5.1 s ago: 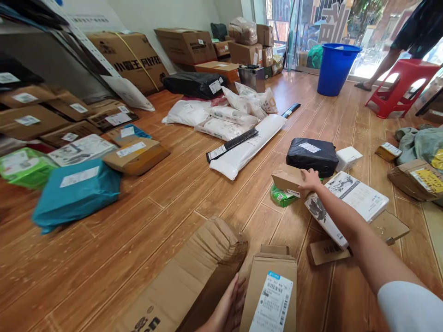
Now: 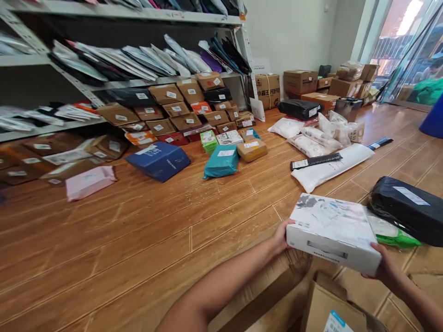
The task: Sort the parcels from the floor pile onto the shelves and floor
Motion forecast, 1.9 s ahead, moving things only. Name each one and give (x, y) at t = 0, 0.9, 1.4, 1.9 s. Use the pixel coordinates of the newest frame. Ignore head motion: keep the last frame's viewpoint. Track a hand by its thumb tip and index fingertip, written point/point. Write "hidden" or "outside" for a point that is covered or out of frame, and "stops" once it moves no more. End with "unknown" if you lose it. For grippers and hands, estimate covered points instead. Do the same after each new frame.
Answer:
white printed product box: (332, 231) (249, 172) stops
flat plain brown cardboard parcel: (428, 291) (428, 291) outside outside
left hand: (290, 224)/(296, 226) (270, 189)/(268, 187) (316, 262)/(318, 252) (380, 286)/(372, 275)
right hand: (366, 245)/(362, 248) (372, 284)/(372, 283) outside outside

